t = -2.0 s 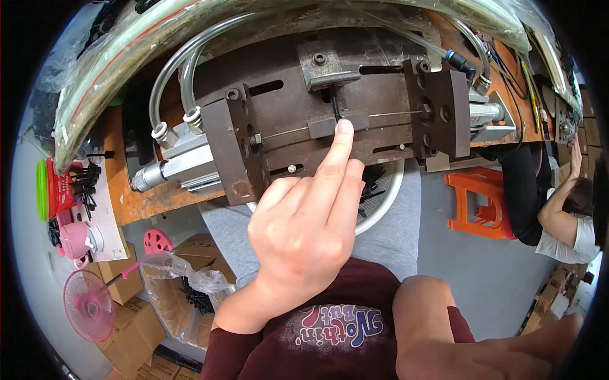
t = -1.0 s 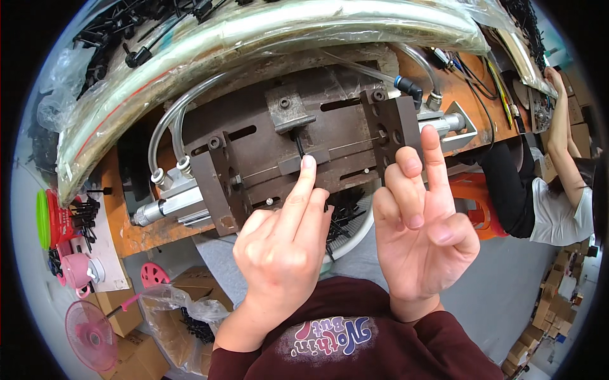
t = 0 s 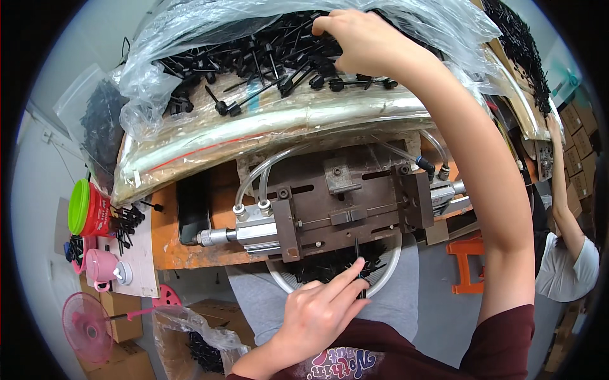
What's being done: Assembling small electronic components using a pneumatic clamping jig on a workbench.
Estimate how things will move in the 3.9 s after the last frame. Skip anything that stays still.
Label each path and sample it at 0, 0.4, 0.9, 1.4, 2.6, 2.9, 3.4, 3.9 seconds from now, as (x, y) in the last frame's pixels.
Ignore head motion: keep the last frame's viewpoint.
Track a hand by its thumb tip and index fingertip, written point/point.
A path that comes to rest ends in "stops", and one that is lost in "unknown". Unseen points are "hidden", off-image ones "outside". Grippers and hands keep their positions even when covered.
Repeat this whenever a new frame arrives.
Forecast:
bunch of black plastic stems: hidden (344, 60) (375, 41) (398, 45) (391, 269) (372, 283) (388, 296) (394, 312)
left hand: (364, 303)/(360, 284) (360, 315)/(356, 275) (365, 315)/(365, 276) (342, 289)/(333, 261) (354, 315)/(353, 289) (348, 294)/(356, 276) (372, 300)/(378, 290) (391, 316)/(395, 309)
right hand: (344, 56)/(319, 31) (352, 66)/(338, 48) (371, 43)/(372, 38) (402, 40)/(383, 37) (392, 278)/(376, 270) (387, 286)/(372, 279) (397, 309)/(381, 301) (399, 318)/(381, 307)

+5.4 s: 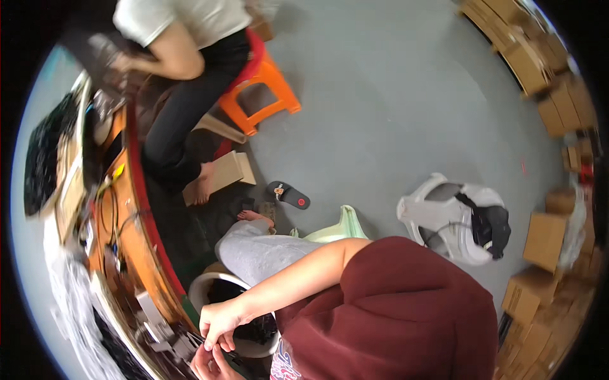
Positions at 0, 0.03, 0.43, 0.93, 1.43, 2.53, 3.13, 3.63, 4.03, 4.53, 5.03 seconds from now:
bunch of black plastic stems: hidden hidden (234, 361) (199, 350) (201, 353) (200, 355) (195, 356) (189, 357) (190, 352) (193, 352) hidden
black plastic stem with knob: hidden hidden hidden hidden hidden (209, 375) (201, 377) (194, 364) (194, 361) (192, 361) hidden
left hand: (210, 348)/(202, 346) (210, 349)/(202, 346) (232, 360)/(219, 361) (216, 358)/(207, 363) (213, 359)/(205, 362) (225, 371)/(209, 371) (221, 376)/(208, 379) (209, 364)/(203, 364) (219, 362)/(206, 361) (215, 361)/(200, 363) outside
right hand: (208, 350)/(214, 348) (209, 351)/(215, 350) (219, 360)/(224, 358) (190, 345)/(188, 343) (191, 349)/(192, 345) (202, 361)/(201, 358) (196, 353)/(191, 353) (190, 352)/(184, 353) (191, 349)/(183, 349) (184, 348)/(183, 346) (175, 344)/(172, 339)

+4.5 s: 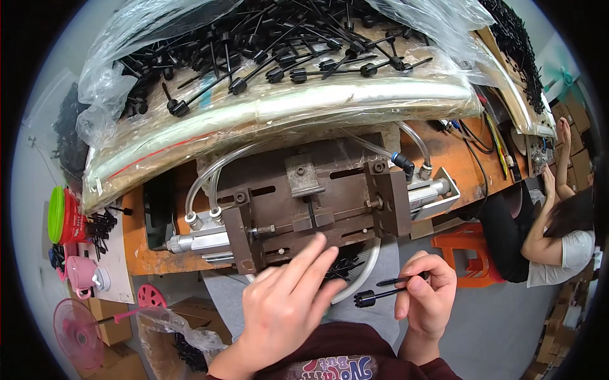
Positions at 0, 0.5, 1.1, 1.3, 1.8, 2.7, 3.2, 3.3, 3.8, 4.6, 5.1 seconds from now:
black plastic stem with knob: hidden (353, 312) (311, 211) (311, 210) (315, 228) hidden hidden hidden hidden hidden hidden
black plastic stem with knob: hidden hidden (450, 248) (458, 252) (381, 287) (311, 209) (311, 209) (311, 209) (313, 220) hidden hidden
bunch of black plastic stems: hidden hidden hidden hidden hidden (281, 57) (281, 68) (281, 67) (307, 21) (321, 76) (372, 262)
left hand: (331, 284)/(328, 255) (342, 347)/(348, 328) (317, 269)/(317, 256) (317, 270)/(319, 256) (350, 301)/(355, 278) (319, 268)/(320, 252) (318, 269)/(318, 254) (318, 269)/(318, 254) (322, 282)/(323, 269) (255, 332)/(208, 232) (292, 361)/(283, 330)
right hand: (410, 283)/(407, 272) (417, 262)/(413, 247) (472, 260)/(432, 236) (481, 271)/(446, 228) (359, 294)/(382, 249) (317, 63)/(280, 46) (309, 67)/(284, 61) (306, 67)/(282, 61) (306, 35)/(296, 17) (322, 104)/(300, 93) (360, 286)/(341, 267)

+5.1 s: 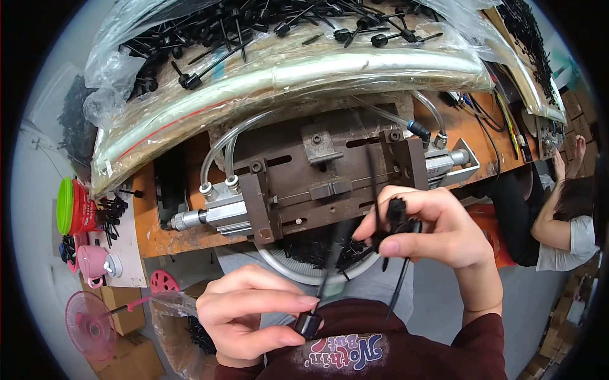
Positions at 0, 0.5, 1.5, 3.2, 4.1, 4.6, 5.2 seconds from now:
bunch of black plastic stems: (393, 228) (404, 242) (384, 256) (435, 238) (433, 237) hidden hidden
black plastic stem with knob: (324, 283) (331, 184) (337, 209) hidden hidden hidden hidden
black plastic stem with knob: hidden hidden hidden (332, 183) (333, 211) hidden hidden
black plastic stem with knob: hidden hidden hidden hidden hidden (364, 215) (349, 210)
black plastic stem with knob: hidden hidden hidden hidden hidden (341, 247) (280, 254)
left hand: (313, 333)/(305, 299) (337, 248)/(338, 230) (365, 287)/(365, 266) (342, 244)/(339, 229) (344, 264)/(341, 241) (335, 256)/(352, 238) (290, 273)/(294, 254)
right hand: (381, 253)/(362, 233) (393, 261)/(381, 241) (368, 277)/(359, 260) (415, 247)/(430, 237) (410, 239)/(420, 241) (344, 291)/(349, 253) (352, 250)/(352, 236)

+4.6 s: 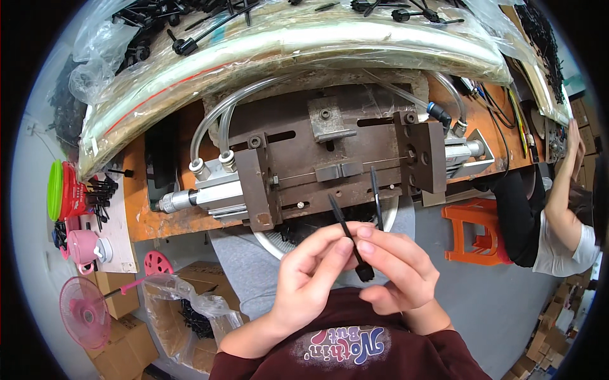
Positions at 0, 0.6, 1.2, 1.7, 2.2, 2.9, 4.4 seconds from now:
black plastic stem with knob: (377, 201) (358, 195) (338, 162) (346, 206) hidden hidden hidden
black plastic stem with knob: (348, 236) (281, 243) (320, 220) (330, 182) (335, 161) (341, 175) hidden
left hand: (341, 245)/(360, 226) (293, 266)/(297, 244) (308, 275)/(295, 212) (333, 244)/(334, 223) (343, 226)/(346, 208) (351, 244)/(352, 229) unknown
right hand: (350, 285)/(360, 245) (359, 239)/(361, 224) (356, 227)/(352, 210) (360, 260)/(362, 246) (424, 345)/(405, 319) (365, 339)/(390, 356) (338, 336)/(372, 379)

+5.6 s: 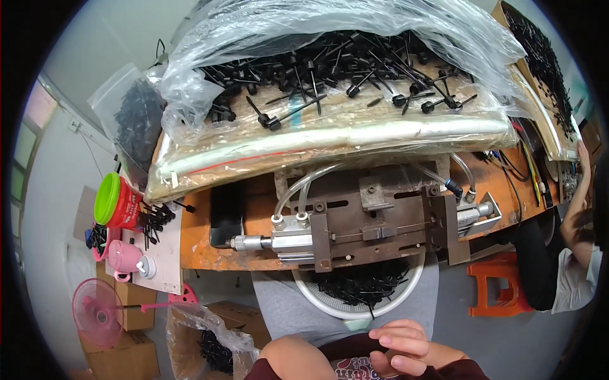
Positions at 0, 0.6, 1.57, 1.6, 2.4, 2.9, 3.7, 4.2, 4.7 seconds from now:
black plastic stem with knob: (186, 206) (186, 206) (186, 206) (182, 204) (387, 286) (395, 283) (396, 279) (377, 223) (375, 223)
right hand: (372, 352)/(395, 361) (413, 227)/(403, 215) (384, 155)/(368, 139) (387, 167)/(372, 151) (406, 254)/(392, 262) (408, 255)/(394, 268) (399, 269)/(389, 265) (425, 280)/(422, 272) (467, 115)/(464, 102)

